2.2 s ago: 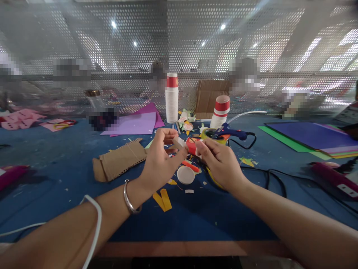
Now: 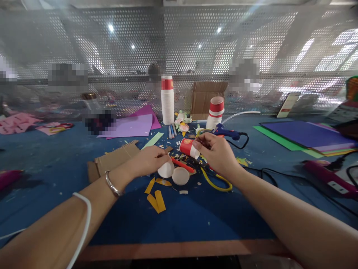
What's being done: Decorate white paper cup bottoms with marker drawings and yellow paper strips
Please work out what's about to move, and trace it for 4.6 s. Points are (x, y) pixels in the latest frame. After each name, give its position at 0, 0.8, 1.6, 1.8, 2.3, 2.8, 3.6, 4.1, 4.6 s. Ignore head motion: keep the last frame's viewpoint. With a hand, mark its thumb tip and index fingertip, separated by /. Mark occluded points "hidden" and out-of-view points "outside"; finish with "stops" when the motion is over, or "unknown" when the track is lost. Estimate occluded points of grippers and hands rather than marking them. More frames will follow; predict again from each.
red and white paper cup: (190, 147) (189, 147) (179, 141) (182, 142) (208, 98) (215, 98) (215, 106) (215, 113) (215, 113)
small metal snips: (200, 138) (201, 144) (195, 145) (194, 146) hidden hidden hidden hidden hidden
left hand: (171, 156)/(170, 166) (180, 149)/(179, 143) (177, 145)/(183, 145) (176, 147)/(184, 147) (167, 139)/(169, 138) (171, 145)/(173, 144) (167, 140)/(168, 138) (166, 141)/(167, 139) (151, 137)/(154, 134)
right hand: (193, 143)/(194, 145) (194, 147)/(197, 152) (192, 150)/(185, 137) (192, 152)/(187, 147) (213, 103)/(215, 103) (218, 100)/(219, 100) (218, 104)/(216, 104) (220, 101)/(219, 102) (201, 147)/(201, 147)

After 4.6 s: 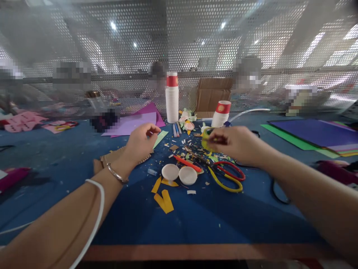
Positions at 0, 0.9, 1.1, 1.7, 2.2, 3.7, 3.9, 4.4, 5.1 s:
white paper cup bottom: (188, 176) (188, 176) (188, 176) (188, 176) (198, 158) (192, 147) stops
small metal snips: hidden (213, 167) (214, 169) (211, 160) (215, 157) (214, 155) (210, 156) (209, 160) (209, 160)
left hand: (156, 135)/(160, 132) (169, 146)/(172, 145) (171, 153)/(172, 153) (186, 164)/(183, 167) (199, 155)/(193, 154) (196, 158)/(194, 139) (197, 158)/(194, 138) (197, 159)/(198, 139) (194, 159)/(197, 139)
right hand: (209, 145)/(210, 146) (222, 172)/(220, 170) (221, 173)/(221, 171) (208, 164)/(215, 167) (205, 158)/(206, 165) (208, 156)/(207, 157) (205, 160)/(208, 161) (203, 162)/(210, 170) (205, 163)/(211, 169)

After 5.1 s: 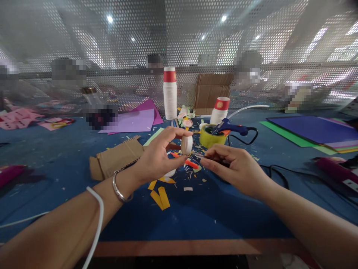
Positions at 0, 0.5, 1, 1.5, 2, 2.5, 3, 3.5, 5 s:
white paper cup bottom: (187, 145) (190, 150) (190, 151) (190, 162) (193, 167) (191, 172) (190, 165) (190, 156) (194, 161)
small metal snips: (205, 158) (209, 156) (210, 156) (211, 156) (208, 157) (211, 155) (211, 153) (205, 153) (209, 159)
left hand: (190, 156)/(193, 136) (188, 162)/(199, 143) (187, 164)/(200, 146) (196, 157)/(198, 159) (205, 169)/(200, 173) (204, 173)/(200, 174) (203, 163)/(194, 162) (199, 155)/(193, 155) (200, 162)/(194, 164)
right hand: (200, 161)/(207, 166) (202, 158)/(208, 166) (202, 160)/(209, 169) (200, 161)/(206, 159) (200, 161)/(205, 166) (199, 165)/(204, 169) (203, 156)/(206, 163) (200, 158)/(203, 159) (203, 164)/(211, 170)

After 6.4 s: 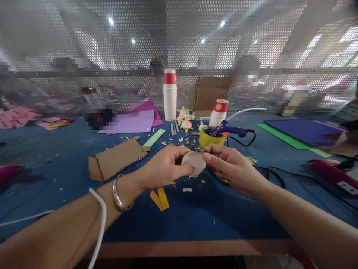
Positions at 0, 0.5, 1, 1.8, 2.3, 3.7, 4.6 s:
white paper cup bottom: (193, 164) (195, 161) (195, 160) (188, 151) (188, 153) (187, 152) (193, 167)
small metal snips: (206, 150) (212, 149) (212, 148) (201, 158) (201, 159) (198, 160) (205, 161)
left hand: (197, 171)/(197, 169) (199, 170)/(201, 150) (199, 180)/(201, 151) (188, 161)/(194, 147) (188, 162)/(194, 150) (191, 164)/(190, 147) (200, 179)/(201, 171)
right hand: (200, 157)/(204, 161) (203, 157)/(206, 158) (206, 153)/(207, 158) (200, 158)/(208, 173) (200, 160)/(212, 176) (196, 164)/(202, 172) (196, 168)/(202, 166)

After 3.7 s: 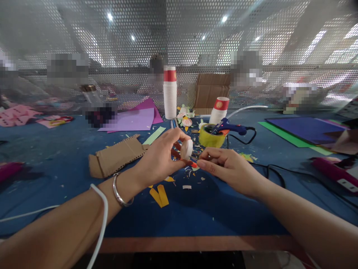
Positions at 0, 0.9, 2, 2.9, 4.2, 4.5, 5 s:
white paper cup bottom: (187, 149) (192, 165) (192, 174) (192, 169) (194, 160) stops
small metal snips: (197, 157) (204, 158) (210, 156) (211, 149) (209, 158) stops
left hand: (191, 162)/(190, 144) (199, 176)/(201, 168) (203, 167)/(198, 176) (204, 168)/(193, 173) (201, 163)/(194, 170) stops
right hand: (195, 161)/(201, 170) (195, 166)/(202, 164) (194, 163)/(201, 169) (199, 158)/(205, 163) (201, 162)/(209, 166) (201, 162)/(210, 169) (201, 163)/(211, 170)

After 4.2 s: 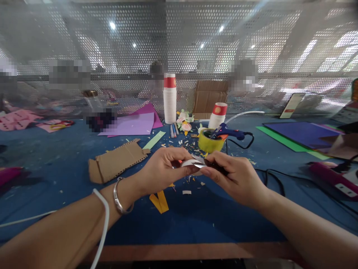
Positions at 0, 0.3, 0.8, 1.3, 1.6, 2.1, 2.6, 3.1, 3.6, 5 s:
white paper cup bottom: (194, 165) (193, 165) (193, 165) (194, 168) (193, 168) (186, 160) (188, 161) (191, 157) (192, 160) (186, 159)
small metal snips: (208, 164) (208, 164) (208, 163) (207, 164) (206, 161) (203, 157) (205, 155) (204, 156) (209, 160) (203, 153)
left hand: (200, 168)/(194, 175) (200, 169)/(196, 175) (199, 170)/(196, 174) (200, 169)/(197, 175) (200, 168)/(196, 174) (197, 160)/(189, 162) (199, 162)/(193, 162) (193, 159)/(197, 160) (199, 165)/(197, 168) (187, 158)/(189, 148)
right hand: (201, 167)/(209, 171) (201, 167)/(210, 174) (201, 168)/(211, 175) (202, 167)/(214, 176) (202, 164)/(212, 173) (203, 153)/(207, 166) (202, 154)/(204, 165) (199, 162)/(207, 169) (201, 164)/(210, 172) (198, 155)/(203, 164)

